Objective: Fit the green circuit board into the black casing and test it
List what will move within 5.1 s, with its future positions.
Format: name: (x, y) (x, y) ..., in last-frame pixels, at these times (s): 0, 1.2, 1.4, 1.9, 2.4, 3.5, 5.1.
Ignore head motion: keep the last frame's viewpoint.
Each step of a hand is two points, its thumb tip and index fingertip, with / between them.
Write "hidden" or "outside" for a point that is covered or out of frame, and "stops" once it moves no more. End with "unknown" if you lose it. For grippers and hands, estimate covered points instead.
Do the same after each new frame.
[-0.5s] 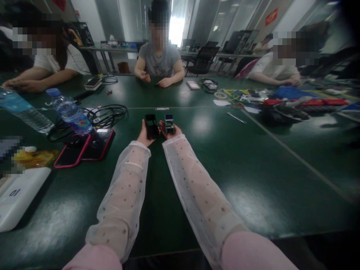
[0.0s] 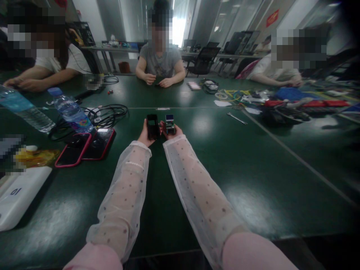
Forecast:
green circuit board: (170, 124) (169, 125) (168, 125) (170, 120) (152, 118) (149, 126) (155, 127)
left hand: (146, 120)/(159, 123) (138, 120)/(153, 120) (139, 120)/(153, 122) (139, 121)/(154, 123) (141, 120)/(157, 120) (139, 123)/(153, 121) (143, 120)/(158, 121)
right hand: (172, 124)/(165, 120) (172, 124)/(166, 121) (172, 123)/(166, 121) (174, 117)/(173, 115) (151, 117)/(153, 106) (164, 117)/(160, 116) (172, 124)/(168, 121)

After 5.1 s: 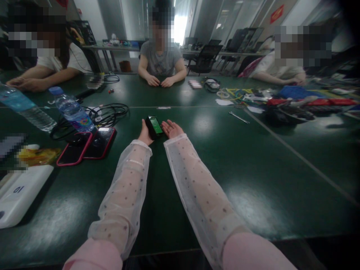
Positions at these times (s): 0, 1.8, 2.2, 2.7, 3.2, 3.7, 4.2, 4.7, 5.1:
black plastic casing: (153, 128) (159, 116) (154, 120) (150, 125) (154, 125) (152, 126) stops
green circuit board: (156, 126) (169, 126) (168, 123) (168, 123) (169, 123) (169, 123) (163, 121) (155, 118) (154, 119)
left hand: (144, 119)/(158, 120) (159, 113)/(157, 113) (147, 111)/(161, 116) (146, 120)/(158, 120) (146, 119)/(160, 121) (144, 120)/(158, 121) stops

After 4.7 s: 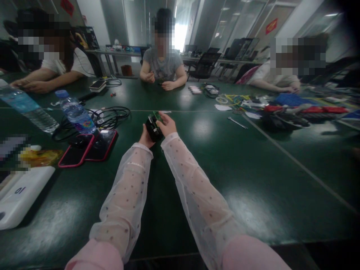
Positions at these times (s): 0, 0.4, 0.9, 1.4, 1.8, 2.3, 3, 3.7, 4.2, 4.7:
black plastic casing: (153, 131) (152, 130) (150, 130) (152, 129) (154, 129) (154, 130) (155, 131) (163, 129) (167, 128) (170, 125)
green circuit board: (157, 121) (156, 123) (150, 124) (152, 128) (154, 128) (155, 128) (157, 129) hidden hidden hidden
left hand: (145, 123)/(158, 123) (145, 123)/(158, 122) (144, 124)/(156, 124) (144, 124)/(156, 124) (145, 123)/(157, 124) (145, 123)/(158, 125) (147, 122)/(160, 124) (159, 123)/(162, 126) (159, 116)/(164, 124) unknown
right hand: (157, 121)/(157, 112) (155, 125)/(154, 114) (151, 125)/(149, 119) (167, 123)/(164, 121) (174, 126)/(170, 125) (174, 126)/(170, 125) (174, 126)/(170, 125) (173, 124)/(167, 123) (174, 125)/(168, 124) (175, 125)/(169, 125)

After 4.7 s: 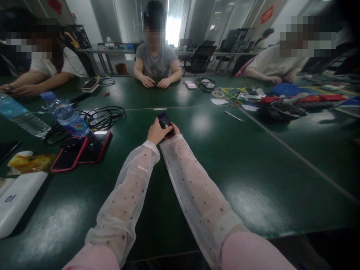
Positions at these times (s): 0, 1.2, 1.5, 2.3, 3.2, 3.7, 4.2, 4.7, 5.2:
black plastic casing: (165, 122) (149, 122) (145, 127) stops

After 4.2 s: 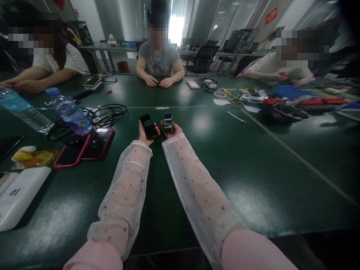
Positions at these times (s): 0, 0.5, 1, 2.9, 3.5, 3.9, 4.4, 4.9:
green circuit board: (168, 123) (168, 123) (168, 123) (153, 125) stops
right hand: (171, 122)/(167, 119) (171, 122)/(166, 119) (171, 121)/(166, 119) (155, 116)/(155, 112) (175, 122)/(171, 120) stops

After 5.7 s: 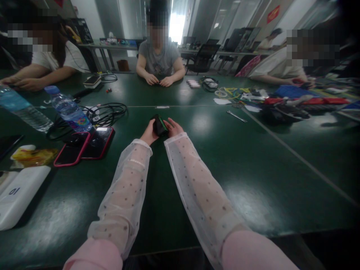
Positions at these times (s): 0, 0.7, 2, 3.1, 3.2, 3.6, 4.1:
black plastic casing: (159, 127) (164, 121) (151, 125) stops
left hand: (155, 119)/(161, 121) (169, 122)/(164, 121) (144, 119)/(156, 121) stops

